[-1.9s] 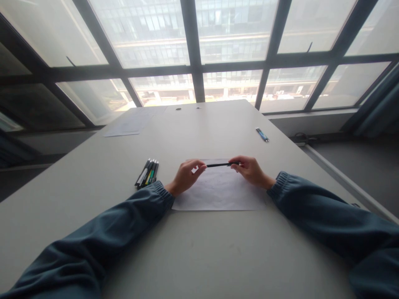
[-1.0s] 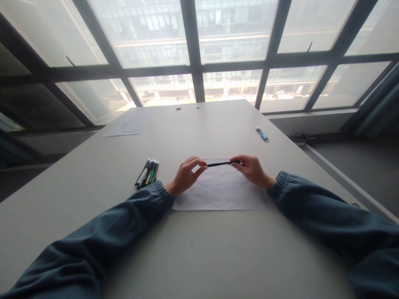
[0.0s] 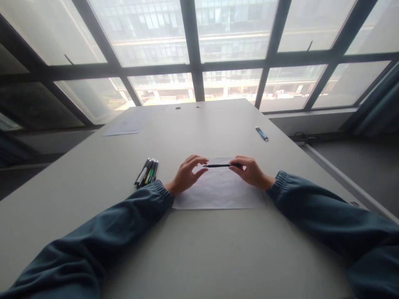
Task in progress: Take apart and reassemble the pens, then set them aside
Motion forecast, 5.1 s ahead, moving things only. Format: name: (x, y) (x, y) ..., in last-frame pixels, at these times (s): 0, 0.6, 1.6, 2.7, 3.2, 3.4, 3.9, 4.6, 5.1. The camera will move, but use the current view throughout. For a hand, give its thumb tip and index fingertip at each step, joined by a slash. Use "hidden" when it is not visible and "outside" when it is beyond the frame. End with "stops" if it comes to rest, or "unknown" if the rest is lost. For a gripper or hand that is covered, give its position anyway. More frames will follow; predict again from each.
black pen barrel: (224, 165) (225, 165) (225, 165) (243, 149) (230, 160) (229, 163) stops
thin pen refill: hidden hidden hidden (212, 158) (219, 173) (218, 174) (218, 175) (222, 174) (225, 175)
small pen tip cone: (205, 166) (206, 165) (206, 165) (202, 161) (210, 172) hidden hidden hidden hidden
left hand: (208, 170)/(208, 162) (207, 167)/(208, 168) (207, 168)/(211, 163) (202, 163)/(204, 163) (209, 173)/(212, 174) (209, 175)/(213, 175) (208, 173)/(214, 170) (208, 174)/(211, 176) (208, 172)/(210, 172)
right hand: (230, 167)/(229, 167) (230, 167)/(229, 167) (230, 167)/(230, 166) (247, 151)/(247, 151) (235, 160)/(234, 160) (233, 164)/(232, 164) (234, 163)/(231, 162) (234, 173)/(235, 176) (237, 170)/(239, 174)

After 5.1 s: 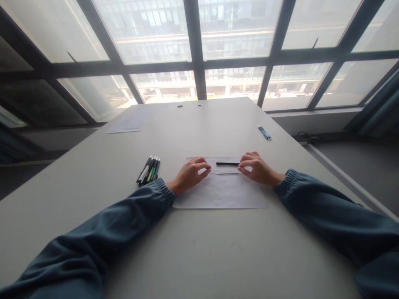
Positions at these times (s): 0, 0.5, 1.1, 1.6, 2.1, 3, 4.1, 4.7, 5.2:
left hand: (209, 170)/(212, 170) (206, 168)/(208, 167) (204, 169)/(210, 162) (197, 164)/(206, 157) (201, 165)/(206, 160) (203, 163)/(208, 157) (209, 171)/(210, 174) stops
right hand: (239, 169)/(241, 173) (244, 155)/(247, 161) (244, 156)/(246, 161) (252, 152)/(245, 147) (253, 155)/(246, 151) (248, 152)/(245, 150) (235, 170)/(237, 173) stops

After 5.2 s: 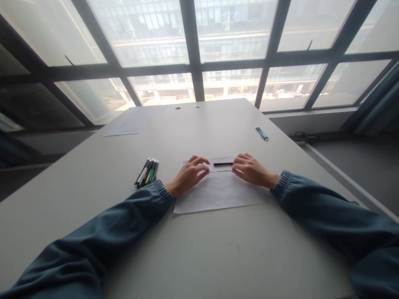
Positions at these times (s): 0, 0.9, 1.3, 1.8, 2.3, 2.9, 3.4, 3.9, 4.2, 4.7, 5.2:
black pen barrel: (227, 164) (227, 164) (227, 164) (227, 164) (227, 164) (227, 164) (227, 164) (227, 164) (228, 165) (240, 153) (239, 155)
thin pen refill: (226, 171) (220, 170) (218, 170) (221, 166) (221, 166) (220, 166) (219, 169) (218, 172) (218, 173) (210, 158) (211, 159)
small pen tip cone: (205, 170) (205, 170) (205, 170) (205, 170) (205, 166) (209, 166) (210, 170) (209, 172) (209, 173) (202, 161) (203, 163)
left hand: (208, 172)/(208, 174) (207, 171)/(207, 173) (208, 170)/(209, 172) (204, 163)/(208, 160) (207, 167)/(207, 167) (209, 168)/(209, 167) (211, 172)/(213, 171) (210, 173)/(211, 174) (210, 173)/(211, 174) (203, 162)/(202, 164) (203, 163)/(203, 164)
right hand: (234, 169)/(235, 173) (232, 169)/(233, 172) (227, 169)/(228, 173) (230, 166)/(229, 170) (231, 166)/(230, 169) (230, 166)/(229, 170) (228, 169)/(227, 173) (233, 159)/(228, 157) (230, 164)/(229, 165) (241, 154)/(240, 154) (242, 156)/(241, 156)

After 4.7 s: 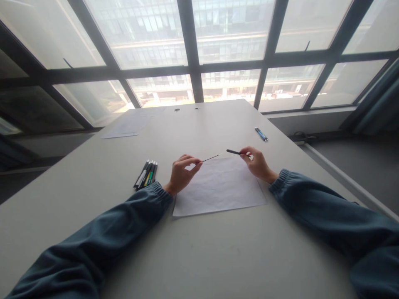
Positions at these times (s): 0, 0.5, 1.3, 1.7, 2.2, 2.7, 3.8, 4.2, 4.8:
black pen barrel: (239, 153) (238, 155) (235, 158) (228, 162) (226, 164) (226, 163) (225, 167) stops
small pen tip cone: (201, 162) (202, 163) (203, 164) (206, 167) stops
left hand: (202, 163)/(202, 165) (202, 164)/(203, 165) (204, 166)/(204, 167) (207, 168)/(207, 168) (210, 171)/(211, 166) (209, 169)/(209, 166) (209, 168)/(210, 166) (212, 172)/(210, 158) (209, 168)/(207, 170)
right hand: (241, 155)/(240, 154) (241, 156)/(240, 156) (239, 158)/(238, 159) (233, 163)/(231, 164) (232, 164)/(230, 166) (232, 164)/(231, 165) (229, 169)/(229, 169) stops

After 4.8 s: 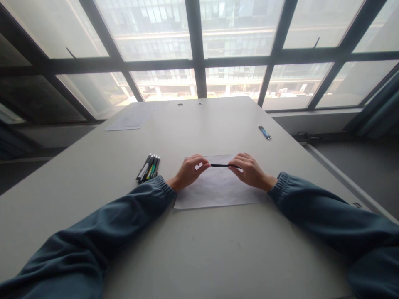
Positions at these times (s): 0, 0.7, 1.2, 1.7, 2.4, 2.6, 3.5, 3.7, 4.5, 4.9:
black pen barrel: (226, 166) (226, 167) (226, 166) (225, 166) (226, 166) (225, 166) (226, 169) (227, 168) (241, 156) (245, 161)
small pen tip cone: (209, 164) (208, 166) (209, 165) (208, 166) (208, 165) (208, 166) (210, 168) (210, 167) (229, 166) (237, 177)
right hand: (230, 168)/(229, 168) (230, 169)/(229, 169) (230, 168)/(229, 168) (229, 169)/(229, 169) (230, 168)/(229, 169) (230, 169)/(229, 169) (229, 170)/(228, 172) (230, 168)/(228, 171) (247, 146)/(247, 150) (255, 139)/(250, 154)

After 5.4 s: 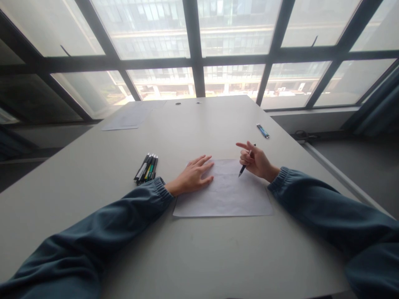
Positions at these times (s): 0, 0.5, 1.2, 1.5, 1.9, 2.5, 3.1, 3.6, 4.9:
black pen barrel: (247, 161) (233, 152) (241, 157) (240, 158) (239, 158) (240, 157) (246, 154) (233, 167) (219, 156)
small pen tip cone: (239, 175) (218, 151) (228, 168) (227, 169) (227, 169) (228, 169) (229, 161) (212, 170) (202, 157)
left hand: (212, 178)/(215, 164) (216, 185)/(217, 164) (219, 186)/(219, 165) unknown
right hand: (246, 144)/(239, 146) (240, 148)/(233, 154) (225, 164)/(231, 166) (226, 166)/(231, 167) (225, 166)/(231, 167) (226, 165)/(231, 166) (227, 158)/(233, 160) (227, 170)/(226, 168) (232, 157)/(230, 156)

